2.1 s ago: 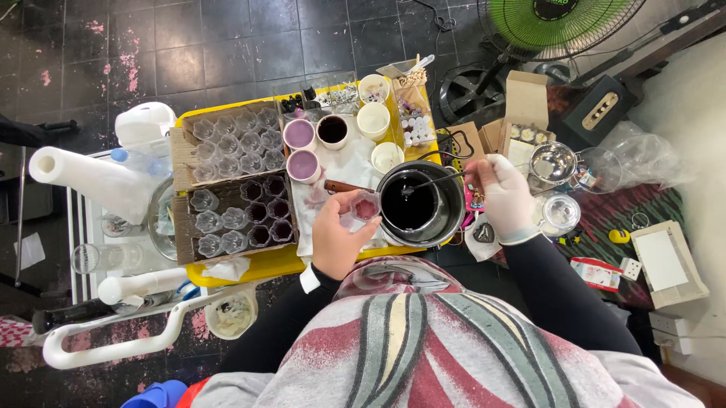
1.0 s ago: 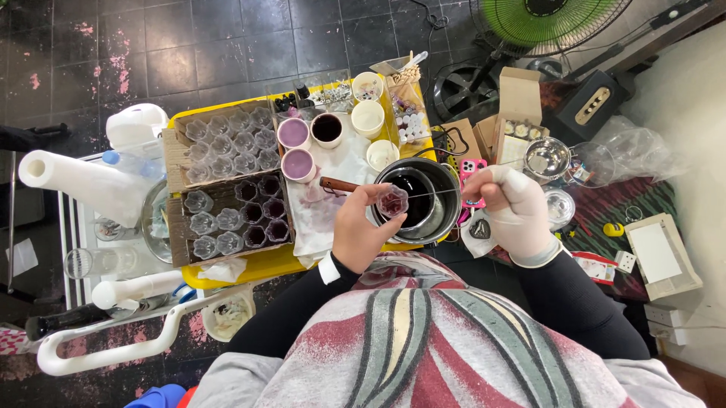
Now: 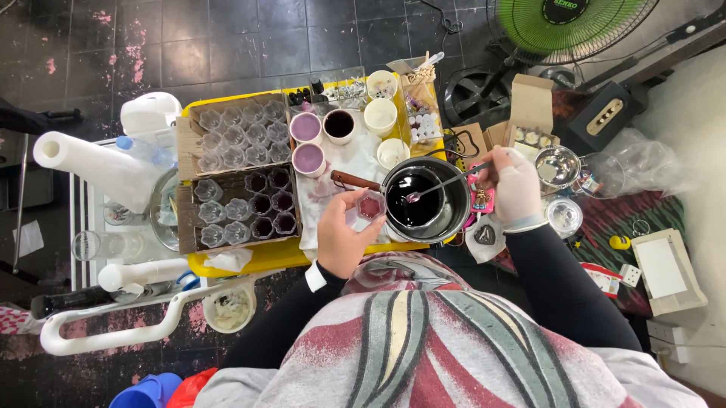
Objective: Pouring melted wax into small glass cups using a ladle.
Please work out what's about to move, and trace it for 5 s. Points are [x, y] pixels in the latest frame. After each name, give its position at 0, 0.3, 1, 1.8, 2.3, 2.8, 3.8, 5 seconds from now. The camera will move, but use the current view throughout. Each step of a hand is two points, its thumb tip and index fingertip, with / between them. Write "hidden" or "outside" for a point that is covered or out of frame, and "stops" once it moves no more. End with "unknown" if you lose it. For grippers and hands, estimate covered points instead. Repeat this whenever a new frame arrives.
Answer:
small faceted glass cup: [370, 205] [379, 204] [383, 205] [383, 207] [395, 203] [387, 202] [391, 202] [396, 201]
long thin metal spoon: [447, 181] [459, 172] [456, 169] [456, 173] [443, 181] [444, 185] [443, 177] [436, 183]
left hand: [381, 219]/[361, 194] [390, 218]/[374, 191] [393, 219]/[376, 191] [393, 220]/[376, 194] [405, 217]/[389, 188] [397, 215]/[382, 188] [401, 215]/[383, 187] [405, 215]/[390, 185]
right hand: [499, 149]/[486, 160] [528, 139]/[512, 148] [514, 151]/[499, 158] [518, 141]/[503, 152] [505, 171]/[489, 175] [475, 162]/[464, 171] [514, 162]/[495, 169] [485, 164]/[472, 171]

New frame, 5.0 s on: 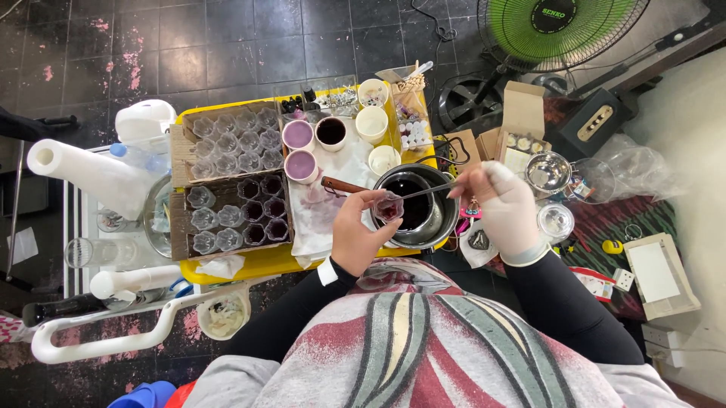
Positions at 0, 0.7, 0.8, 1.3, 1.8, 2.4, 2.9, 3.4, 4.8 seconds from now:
long thin metal spoon: [427, 192] [422, 190] [423, 190] [443, 179] [446, 176] [430, 185] [423, 193] [436, 177] [439, 180]
left hand: [397, 222]/[381, 193] [386, 225]/[368, 197] [385, 226]/[366, 196] [393, 226]/[376, 196] [393, 226]/[375, 197] [387, 230]/[368, 201] [392, 230]/[376, 201] stops
right hand: [473, 173]/[461, 179] [450, 162]/[441, 173] [456, 159]/[446, 170] [504, 145]/[488, 156] [512, 155]/[497, 164] [474, 151]/[462, 163] [470, 165]/[458, 178] [484, 154]/[475, 163] [500, 160]/[486, 167]

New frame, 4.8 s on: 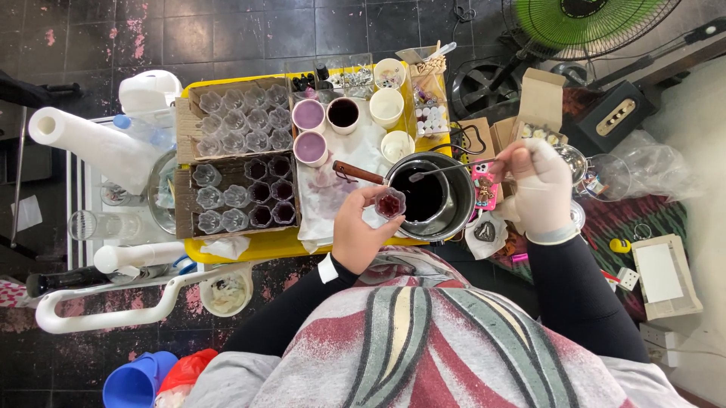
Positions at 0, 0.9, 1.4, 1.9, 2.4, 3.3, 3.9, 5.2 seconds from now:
long thin metal spoon: [453, 168] [459, 171] [460, 167] [443, 178] [441, 181] [445, 183] [441, 188] [467, 169]
right hand: [519, 150]/[503, 157] [527, 137]/[511, 150] [529, 149]/[512, 158] [492, 142]/[478, 157] [502, 155]/[487, 167] [485, 146]/[475, 158] [499, 157]/[484, 169] [540, 134]/[524, 146]

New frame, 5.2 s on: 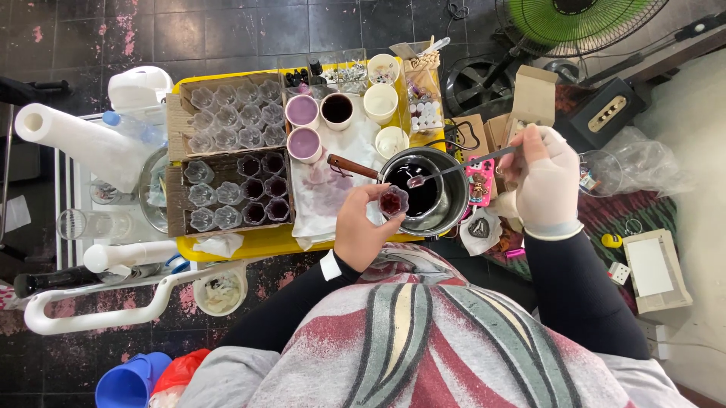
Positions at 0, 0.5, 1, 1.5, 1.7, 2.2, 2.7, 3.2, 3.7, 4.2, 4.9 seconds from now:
long thin metal spoon: [461, 165] [428, 209] [434, 217] [436, 212] [432, 220] [428, 226] [426, 224] [428, 211] [423, 209] [415, 231] [409, 234]
right hand: [533, 130]/[517, 142] [464, 235]/[460, 229] [467, 248]/[459, 239] [467, 248]/[461, 232] [466, 250]/[458, 244] [445, 256]/[443, 245] [439, 255]/[439, 246] [450, 242]/[454, 234] [445, 230]/[451, 227] [433, 266]/[434, 260] [420, 273]/[431, 264]

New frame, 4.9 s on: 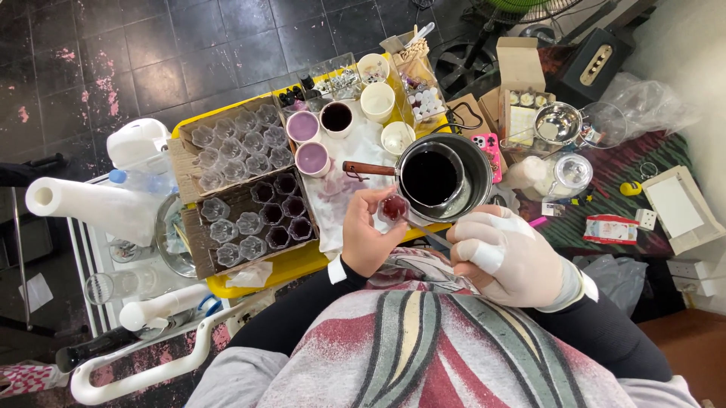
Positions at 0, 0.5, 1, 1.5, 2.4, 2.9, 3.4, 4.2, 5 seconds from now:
small faceted glass cup: [394, 209] [401, 223] [395, 212] [399, 212] [400, 216] [405, 224] [405, 213] [416, 208] [410, 206]
long thin metal spoon: [429, 235] [432, 230] [416, 241] [417, 236] [432, 245] [441, 230] [438, 224] [454, 222] [463, 168]
left hand: [404, 222]/[387, 195] [408, 243]/[407, 208] [405, 229]/[391, 198] [408, 227]/[391, 201] [405, 233]/[391, 205] [412, 238]/[399, 209] [415, 226]/[399, 201] [427, 221]/[407, 196] [423, 217]/[399, 193]
right hand: [449, 271]/[458, 259] [452, 248]/[458, 237] [432, 291]/[432, 270] [435, 289]/[433, 268] [460, 284]/[460, 270] [463, 255]/[470, 241] [456, 247]/[465, 232] [481, 247]/[479, 235] [526, 126]/[510, 140]

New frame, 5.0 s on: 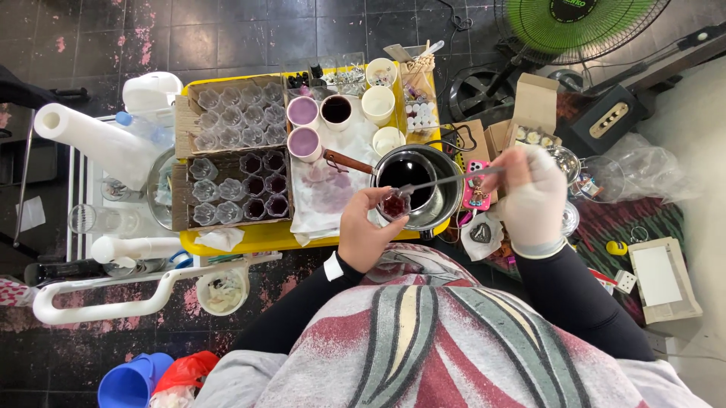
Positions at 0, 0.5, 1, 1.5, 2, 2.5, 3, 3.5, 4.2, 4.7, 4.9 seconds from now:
small faceted glass cup: [394, 205] [371, 201] [374, 193] [384, 190] [366, 194] [382, 191] [385, 192] [372, 193] [390, 188] [368, 192] [370, 191]
long thin metal spoon: [449, 179] [434, 173] [449, 163] [431, 171] [429, 174] [446, 158] [446, 160] [430, 172] stops
left hand: [403, 218]/[386, 191] [381, 214]/[360, 188] [381, 205]/[365, 179] [393, 203]/[378, 175] [376, 207]/[354, 182] [389, 206]/[374, 178] [393, 207]/[376, 178] [381, 206]/[360, 181] [398, 204]/[381, 175] [379, 206]/[358, 179] [380, 206]/[359, 179]
right hand: [514, 152]/[499, 163] [472, 146]/[464, 157] [510, 128]/[496, 142] [503, 160]/[487, 165] [457, 141]/[450, 156] [509, 118]/[493, 137] [502, 139]/[491, 147] [473, 134]/[463, 150] [503, 143]/[492, 154] [458, 142]/[452, 154] [474, 133]/[464, 148]

